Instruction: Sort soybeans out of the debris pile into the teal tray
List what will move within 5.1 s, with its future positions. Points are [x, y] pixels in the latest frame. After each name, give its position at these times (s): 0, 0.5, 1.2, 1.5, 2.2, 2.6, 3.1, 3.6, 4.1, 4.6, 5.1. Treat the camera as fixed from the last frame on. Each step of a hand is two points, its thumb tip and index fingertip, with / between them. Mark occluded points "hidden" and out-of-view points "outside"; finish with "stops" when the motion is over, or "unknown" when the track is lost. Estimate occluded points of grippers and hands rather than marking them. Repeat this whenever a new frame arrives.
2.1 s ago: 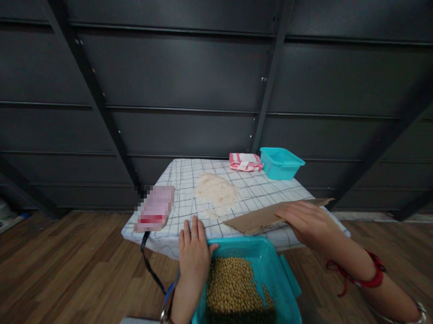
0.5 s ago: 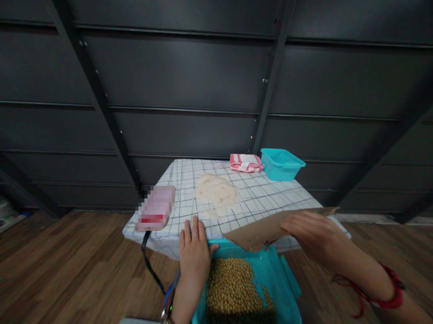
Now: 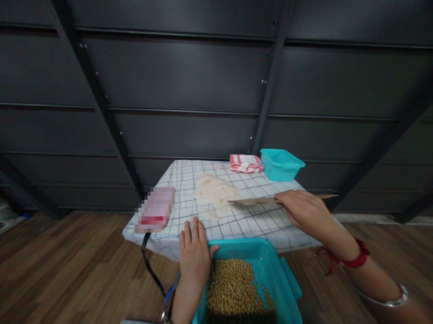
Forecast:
brown cardboard sheet: [276, 199] [259, 195] [260, 201] [269, 206] [267, 204] [267, 206] [274, 213] [278, 222] [284, 228] [290, 218] [284, 227]
right hand: [289, 202]/[275, 201] [265, 195]/[257, 198] [269, 202]/[258, 204] [283, 206]/[268, 208] [277, 204]/[264, 206] [275, 207]/[264, 208] [288, 214]/[273, 216] [300, 224]/[283, 227] [315, 231]/[290, 232] [316, 221]/[295, 220] [312, 229]/[290, 231]

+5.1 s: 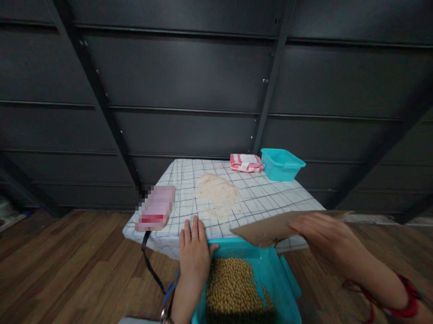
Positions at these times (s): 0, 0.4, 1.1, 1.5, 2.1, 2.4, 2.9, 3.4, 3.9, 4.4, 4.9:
brown cardboard sheet: [284, 227] [289, 220] [288, 215] [287, 218] [294, 240] [280, 230] [265, 205] [248, 208] [272, 189] [268, 197] [273, 199]
left hand: [210, 241]/[202, 221] [211, 241]/[202, 220] [212, 242]/[201, 221] [211, 241]/[201, 220] [211, 242]/[201, 221] [210, 242]/[201, 222] [211, 242]/[200, 221] [210, 241]/[200, 221] [209, 242]/[199, 221] [208, 243]/[198, 221] [200, 226]/[182, 210]
right hand: [312, 229]/[290, 231] [318, 225]/[294, 222] [307, 216]/[290, 217] [311, 219]/[292, 221] [325, 245]/[308, 245] [306, 232]/[286, 235] [274, 207]/[262, 206] [247, 210]/[239, 211] [276, 193]/[266, 191] [256, 205]/[254, 203] [226, 237]/[215, 219]

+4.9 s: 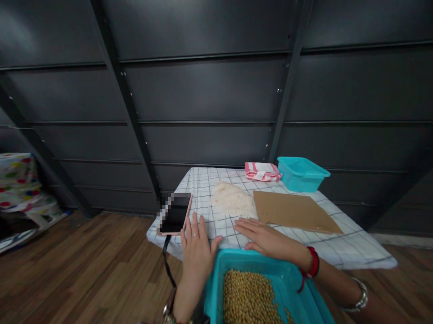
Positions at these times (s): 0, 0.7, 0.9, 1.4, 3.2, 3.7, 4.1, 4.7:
brown cardboard sheet: [294, 211] [294, 211] [294, 211] [292, 210] [290, 247] [279, 220] [263, 224] [263, 222]
left hand: [219, 234]/[202, 217] [227, 229]/[212, 210] [239, 259]/[226, 228] [234, 252]/[228, 228] [230, 250]/[215, 227] stops
right hand: [245, 248]/[233, 229] [246, 247]/[235, 231] [246, 247]/[236, 231] [279, 225]/[269, 208] [324, 259]/[301, 253] [292, 229]/[274, 225] [269, 226]/[258, 222] [266, 227]/[255, 221]

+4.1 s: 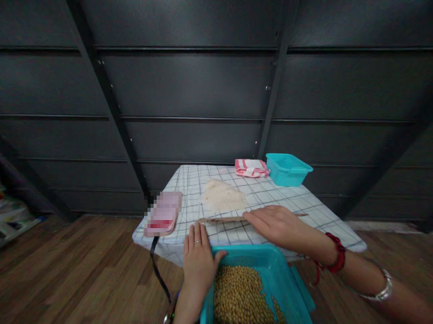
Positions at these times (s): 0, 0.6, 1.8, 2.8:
brown cardboard sheet: [249, 219] [250, 217] [254, 181] [256, 182]
right hand: [256, 221]/[245, 218] [253, 222]/[243, 216] [261, 180]/[254, 178] [262, 180]/[257, 180]

